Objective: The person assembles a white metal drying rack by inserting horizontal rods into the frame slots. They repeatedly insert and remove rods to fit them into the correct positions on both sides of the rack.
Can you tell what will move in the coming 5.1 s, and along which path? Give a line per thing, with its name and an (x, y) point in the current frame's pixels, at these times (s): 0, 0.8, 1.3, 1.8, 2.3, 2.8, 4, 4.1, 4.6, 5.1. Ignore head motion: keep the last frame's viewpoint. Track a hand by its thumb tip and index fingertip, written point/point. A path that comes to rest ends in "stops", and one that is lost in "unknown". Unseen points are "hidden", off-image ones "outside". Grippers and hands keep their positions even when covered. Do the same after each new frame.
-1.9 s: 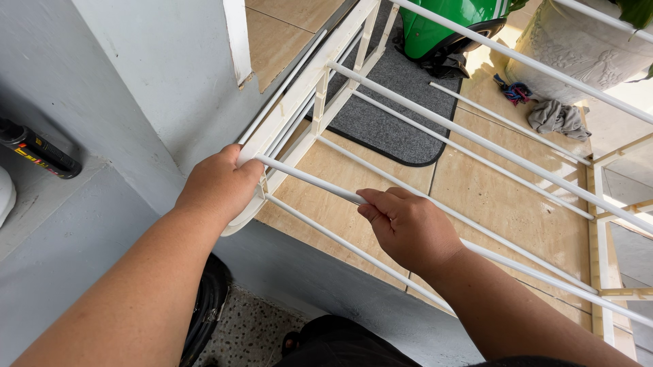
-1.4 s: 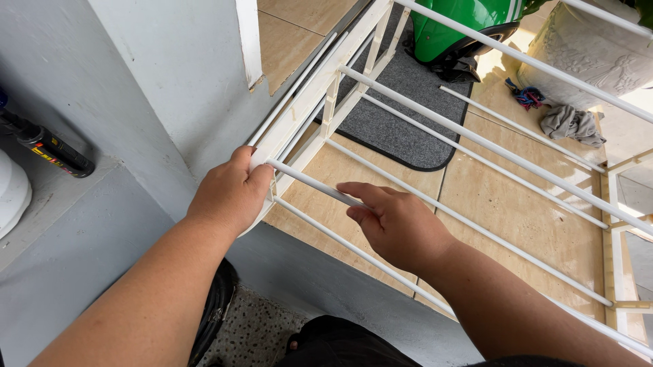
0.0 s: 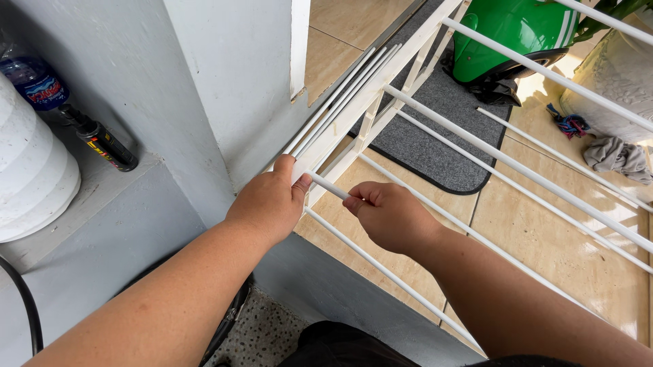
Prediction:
white metal rod: (332, 189) (322, 181) (331, 186) (319, 178) (317, 175) (325, 181) (331, 188) (330, 186) (318, 179) (317, 176)
right hand: (348, 203)/(350, 219) (333, 186)/(328, 197) (325, 196)/(334, 197) (325, 193)/(329, 203) (320, 189)/(327, 205) (322, 192)/(332, 190) (317, 194)/(330, 180) (320, 194)/(334, 194) (319, 190)/(331, 202) (321, 182)/(328, 202)

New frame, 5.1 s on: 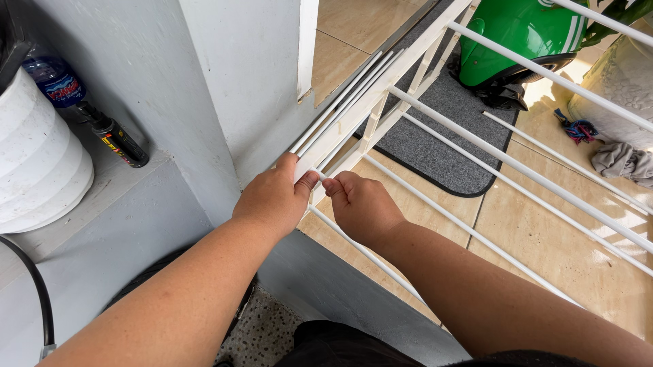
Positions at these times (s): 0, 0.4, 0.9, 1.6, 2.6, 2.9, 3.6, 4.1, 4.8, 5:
white metal rod: (321, 176) (329, 181) (322, 176) (333, 183) (322, 176) (334, 185) (323, 177) (327, 175) (322, 177) (333, 183)
right hand: (326, 182)/(332, 202) (327, 192)/(329, 179) (321, 183)/(326, 194) (329, 190)/(340, 187) (331, 191)/(340, 199) (339, 198)/(340, 189) (327, 171)/(329, 196) (337, 187)/(341, 196) (333, 183)/(336, 206) (324, 195)/(337, 195)

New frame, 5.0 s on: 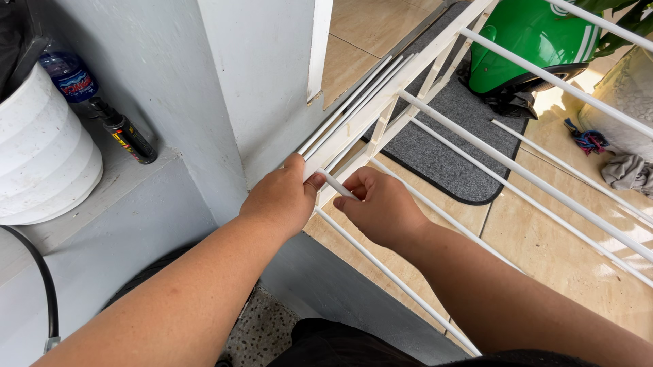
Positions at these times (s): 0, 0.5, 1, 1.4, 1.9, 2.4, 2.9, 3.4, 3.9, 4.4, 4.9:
white metal rod: (339, 187) (327, 178) (342, 188) (344, 188) (339, 186) (335, 185) (335, 180) (329, 181) (330, 177) (328, 177) (639, 229)
left hand: (322, 173)/(300, 187) (320, 173)/(298, 183) (322, 172)/(300, 184) (321, 174)/(301, 183) (323, 175)/(301, 184) (323, 175)/(298, 185) (323, 173)/(298, 185) (320, 175)/(297, 184) (320, 173)/(298, 184) (317, 172)/(296, 185) (309, 183)/(296, 162)
right hand: (330, 198)/(342, 199) (329, 186)/(332, 200) (336, 200)/(344, 193) (352, 206)/(354, 190) (351, 207)/(351, 201) (343, 201)/(346, 212) (346, 194)/(344, 189) (342, 192)/(337, 204) (337, 189)/(338, 199) (332, 192)/(338, 212) outside

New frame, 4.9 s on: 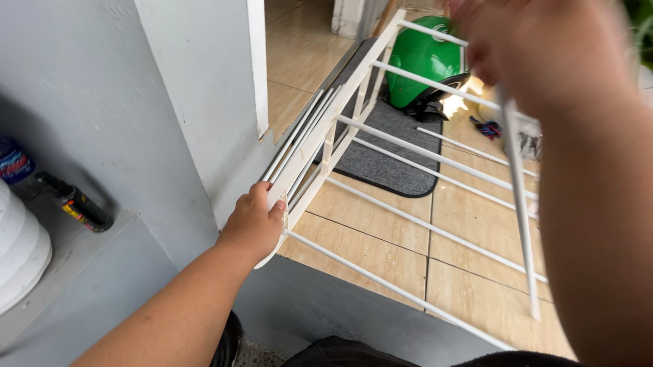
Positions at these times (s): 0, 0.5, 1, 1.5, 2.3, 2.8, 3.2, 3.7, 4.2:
white metal rod: (516, 173) (532, 206) (463, 237) (388, 218) (416, 287) (463, 270) (368, 214) (320, 207) (317, 206)
left hand: (281, 204)/(265, 189) (321, 272)/(312, 209) (301, 314)/(300, 315) (191, 252)/(208, 275) (257, 235)/(229, 274) (364, 223)/(345, 252) (311, 200)/(294, 175) (299, 206)/(288, 192) (295, 208)/(286, 192)
right hand: (450, 13)/(448, 30) outside (595, 183)/(578, 165) (432, 190)/(422, 199) (434, 273)/(458, 292) (403, 273)/(392, 243) (386, 233)/(373, 210) (355, 233)/(337, 212) (350, 231)/(336, 212)

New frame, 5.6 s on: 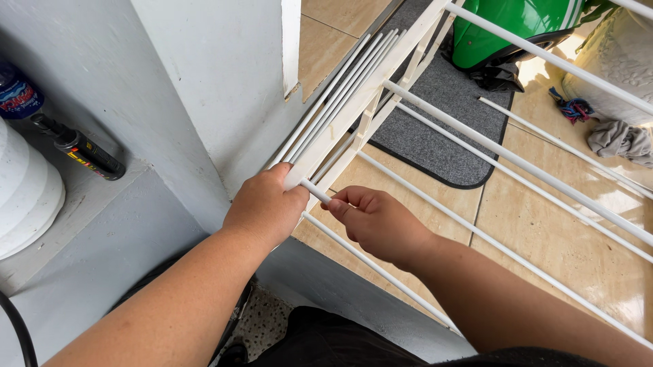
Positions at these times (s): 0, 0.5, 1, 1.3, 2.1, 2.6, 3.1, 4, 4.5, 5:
white metal rod: (318, 194) (317, 191) (317, 192) (315, 191) (331, 181) (322, 199) (306, 195) (321, 189) (318, 193) (323, 193)
left hand: (300, 194)/(295, 179) (301, 194)/(296, 179) (301, 194)/(296, 181) (305, 194)/(301, 186) (300, 193)/(299, 185) (299, 200)/(294, 183) (300, 194)/(298, 193) (303, 193)/(299, 187) stops
right hand: (329, 208)/(326, 217) (324, 207)/(318, 211) (323, 210)/(320, 189) (324, 203)/(320, 208) (342, 199)/(337, 197) (329, 220)/(324, 195) (316, 216)/(305, 197) (333, 208)/(325, 186) (332, 212)/(326, 191) (334, 211)/(340, 206)

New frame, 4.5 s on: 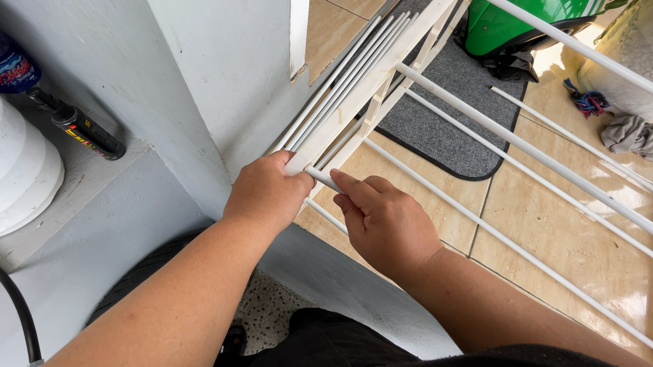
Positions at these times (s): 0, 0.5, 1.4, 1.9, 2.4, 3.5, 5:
white metal rod: (324, 179) (330, 180) (327, 176) (334, 182) (342, 170) (325, 176) (327, 173)
right hand: (338, 199)/(333, 177) (340, 198)/(347, 193) (331, 191)/(334, 203) (329, 197)/(335, 196) (348, 188)/(342, 179) (353, 198)/(335, 179) (333, 190)/(333, 198)

